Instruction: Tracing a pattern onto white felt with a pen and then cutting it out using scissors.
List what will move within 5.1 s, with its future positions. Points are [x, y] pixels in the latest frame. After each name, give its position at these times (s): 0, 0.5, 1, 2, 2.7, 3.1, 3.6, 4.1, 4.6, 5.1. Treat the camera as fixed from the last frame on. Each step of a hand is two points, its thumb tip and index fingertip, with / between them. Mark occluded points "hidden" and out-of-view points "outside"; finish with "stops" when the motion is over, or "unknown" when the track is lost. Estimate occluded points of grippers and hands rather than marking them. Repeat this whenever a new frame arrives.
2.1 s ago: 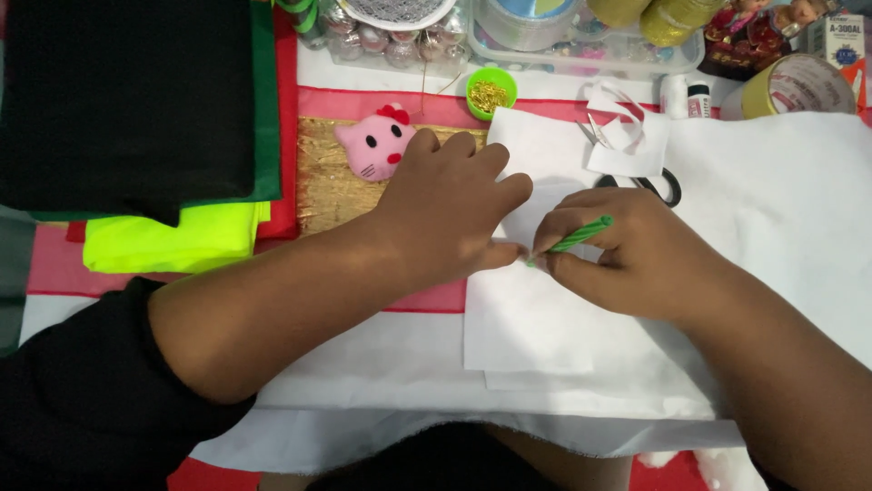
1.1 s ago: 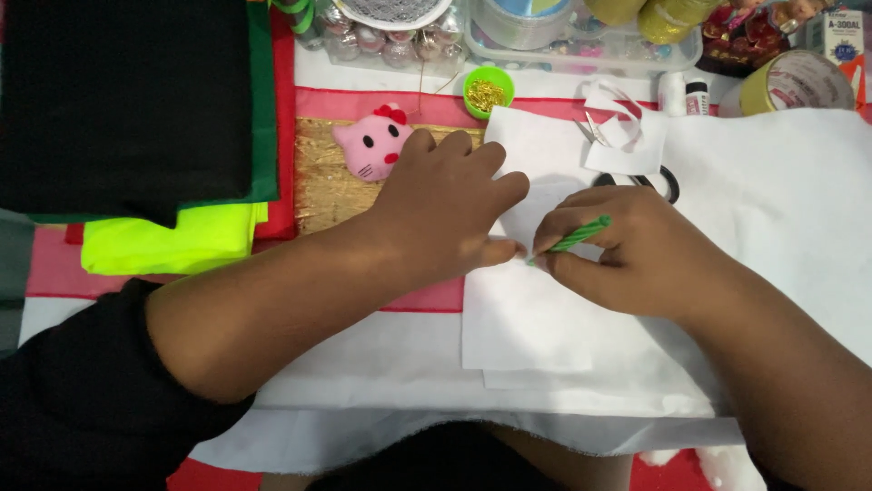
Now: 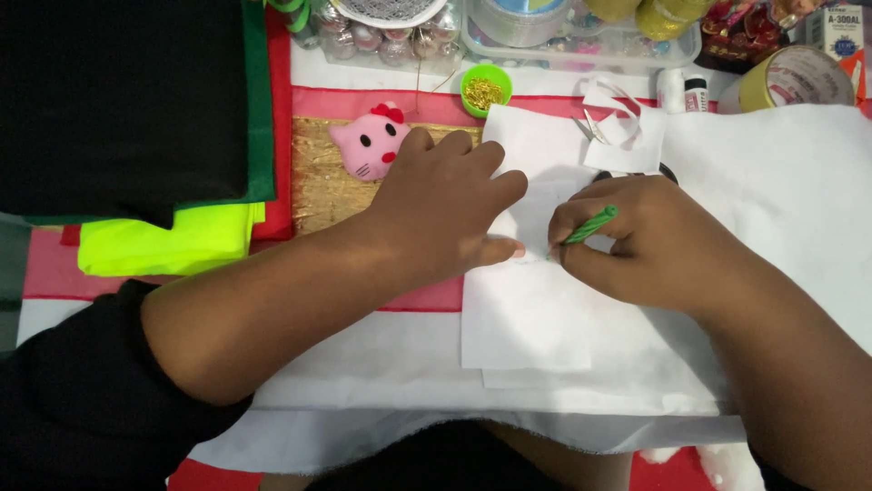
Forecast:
green pen: [585, 230] [586, 231] [577, 239] [597, 223] [538, 244] [642, 168] [660, 76] [589, 97] stops
black-handled scissors: [627, 170] [627, 170] [627, 170] [627, 170] [627, 170] [627, 170] [627, 170] [627, 170] [646, 202] [627, 181]
white felt piece with traced outline: [531, 248] [531, 248] [531, 248] [531, 248] [531, 248] [531, 248] [531, 248] [530, 249] [568, 299] [488, 198]
white cat-head template: [530, 215] [530, 215] [530, 215] [530, 215] [547, 207] [594, 160] [635, 61] stops
left hand: [513, 248]/[493, 203] [514, 250]/[495, 201] [515, 249]/[495, 203] [513, 250]/[492, 201] [480, 195]/[485, 201] [458, 188]/[506, 163] [481, 254]/[459, 190] [479, 239]/[473, 222] [535, 277]/[581, 225] [486, 152]/[488, 133]
right hand: [572, 248]/[555, 255] [571, 251]/[553, 260] [553, 252]/[537, 256] [579, 244]/[561, 255] [556, 256]/[547, 227] [634, 179]/[619, 157] [671, 100]/[670, 67] [678, 99]/[688, 73] [625, 191]/[642, 153] [610, 203]/[629, 133]

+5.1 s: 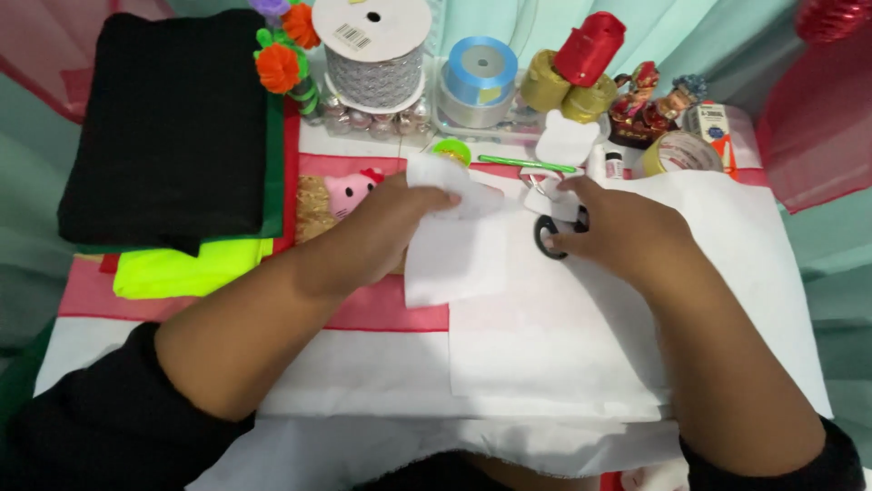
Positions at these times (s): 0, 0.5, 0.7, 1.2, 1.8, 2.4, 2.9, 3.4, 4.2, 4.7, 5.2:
black-handled scissors: [559, 222] [565, 247] [580, 225] [588, 139] [549, 166] [544, 180] [546, 183] [541, 210] [547, 212] [539, 250] [536, 248]
white felt piece with traced outline: [458, 232] [455, 220] [450, 220] [458, 220] [460, 226] [464, 221] [459, 216] [454, 211] [455, 205] [452, 208] [447, 207]
left hand: [458, 202]/[461, 190] [446, 194]/[462, 184] [438, 199]/[456, 190] [444, 211]/[451, 201] [454, 208]/[462, 200] [459, 209]/[463, 194] [457, 202]/[459, 192] [452, 181]/[460, 178] [433, 166]/[450, 182] [431, 154]/[442, 169] [427, 149]/[440, 168]
right hand: [557, 245]/[569, 194] [595, 261]/[543, 216] [590, 236]/[555, 207] [568, 183]/[570, 123] [549, 187]/[540, 137] [527, 204]/[538, 162] [543, 205]/[552, 166] [530, 219]/[519, 194] [539, 240]/[520, 197] [545, 288]/[513, 245] [545, 283]/[515, 246]

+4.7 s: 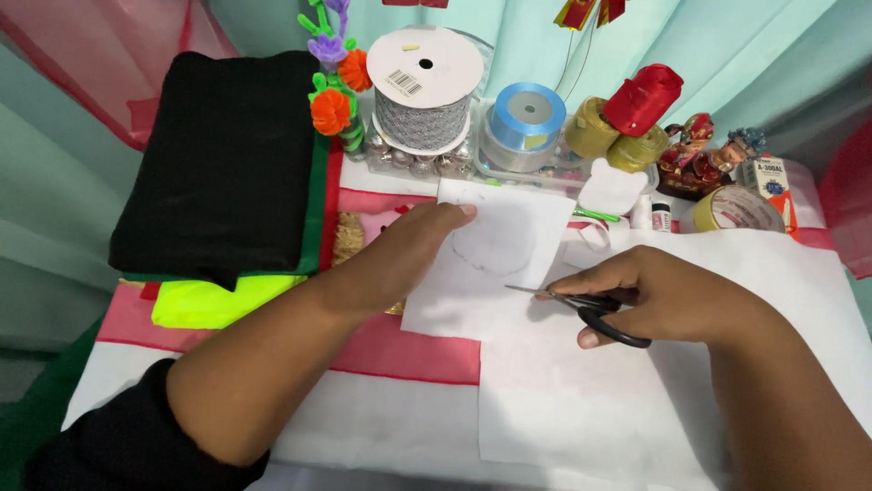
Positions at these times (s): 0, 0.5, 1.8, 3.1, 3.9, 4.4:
white felt piece with traced outline: [488, 259] [484, 260] [508, 277] [544, 251] [575, 259] [577, 245]
left hand: [469, 204]/[477, 214] [466, 200]/[476, 215] [494, 228]/[512, 257] [495, 271]/[531, 234] [503, 297]/[551, 250] [508, 298]/[550, 244]
right hand: [582, 345]/[547, 294] [582, 339]/[548, 295] [577, 358]/[545, 327] [568, 327]/[541, 286] [555, 336]/[532, 236] [555, 332]/[533, 236]

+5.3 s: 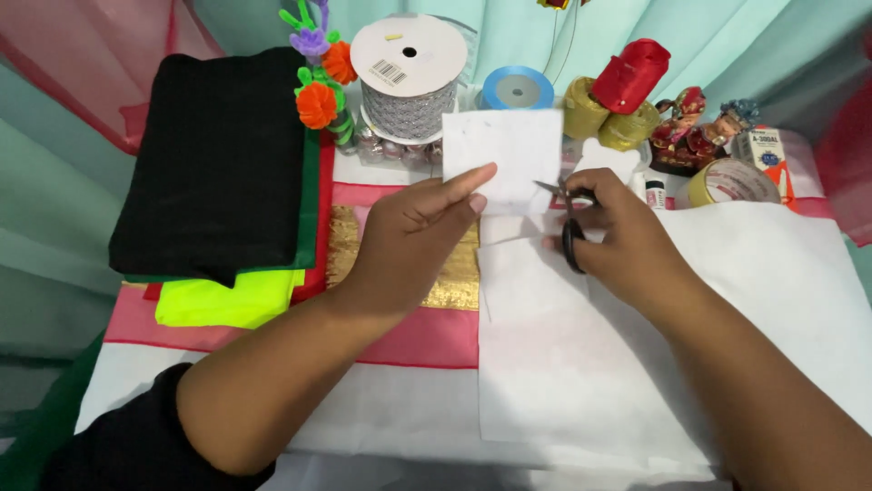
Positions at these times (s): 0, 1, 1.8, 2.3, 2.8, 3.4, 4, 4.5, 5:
black-handled scissors: [568, 211] [635, 195] [630, 205] [599, 225] [575, 226] [528, 271] [552, 252] stops
white felt piece with traced outline: [504, 161] [524, 210] [513, 224] [506, 226] [462, 177] [462, 155] [500, 177] stops
left hand: [478, 202]/[487, 166] [500, 229]/[437, 123] [478, 261]/[511, 222] [507, 247]/[513, 213] [470, 189]/[459, 172] [453, 183]/[456, 160] [498, 226]/[507, 249] [493, 223]/[510, 226] [490, 221]/[507, 226]
right hand: [556, 239]/[566, 198] [581, 232]/[639, 180] [573, 236]/[619, 190] [553, 251]/[594, 199] [550, 250]/[554, 221] [497, 301]/[509, 267] [529, 273]/[534, 255] [535, 278]/[537, 251] [526, 277]/[540, 252]

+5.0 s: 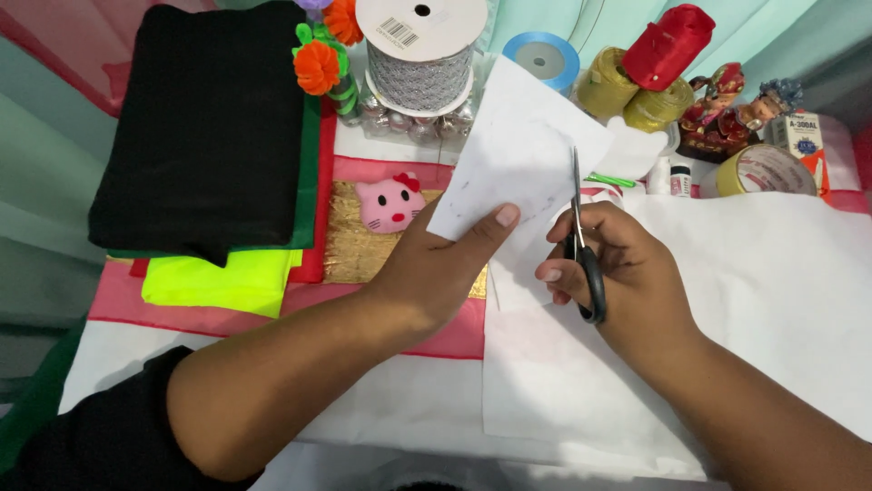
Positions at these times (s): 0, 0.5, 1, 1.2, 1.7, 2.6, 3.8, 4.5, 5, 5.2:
black-handled scissors: [578, 241] [582, 241] [592, 239] [595, 237] [592, 234] [586, 235] [597, 236] [590, 233] stops
white felt piece with traced outline: [520, 153] [520, 149] [538, 171] [538, 174] [532, 170] [520, 155] [534, 172] [527, 167] [520, 161] [519, 159]
left hand: [510, 208]/[526, 212] [510, 205]/[531, 207] [516, 216]/[537, 220] [519, 220]/[533, 222] [514, 214]/[539, 211] [493, 187]/[515, 160] [511, 208]/[538, 191] [500, 196]/[524, 176] [490, 186]/[512, 157] [486, 181]/[504, 147]

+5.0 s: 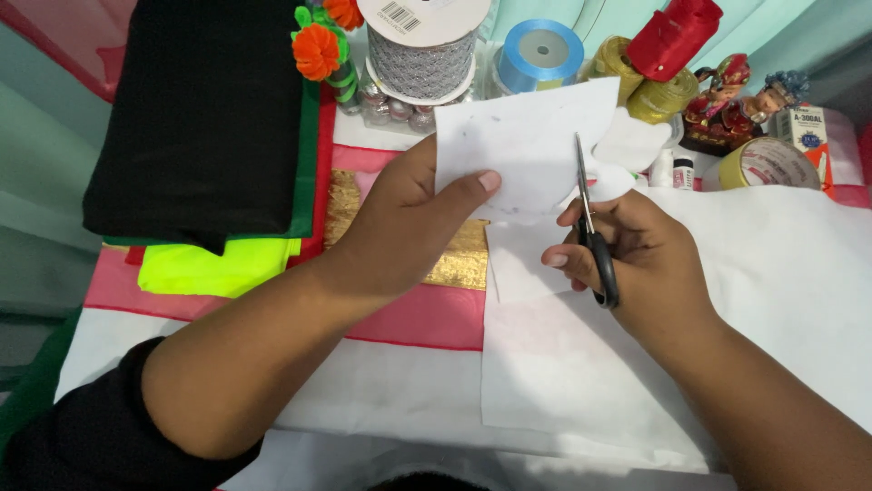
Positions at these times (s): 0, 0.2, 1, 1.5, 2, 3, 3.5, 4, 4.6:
black-handled scissors: [587, 225] [585, 225] [577, 227] [560, 244] [577, 251] [588, 247] [588, 243] [570, 260] [592, 247]
white felt piece with traced outline: [522, 150] [520, 148] [507, 133] [489, 169] [514, 194] [528, 207] [531, 204] [515, 213] [530, 212]
left hand: [490, 175]/[513, 146] [487, 170]/[505, 136] [472, 149]/[490, 113] [497, 180]/[490, 141] [516, 206]/[510, 153] [529, 220]/[531, 221] [533, 228]/[536, 231] [527, 211]/[532, 200] [532, 223]/[537, 236]
right hand: [548, 256]/[571, 229] [547, 257]/[573, 230] [544, 263]/[567, 238] [530, 288]/[541, 243] [554, 290]/[552, 256] [558, 279]/[557, 240] [553, 268]/[563, 245] [544, 294]/[543, 255] [558, 274]/[557, 230]

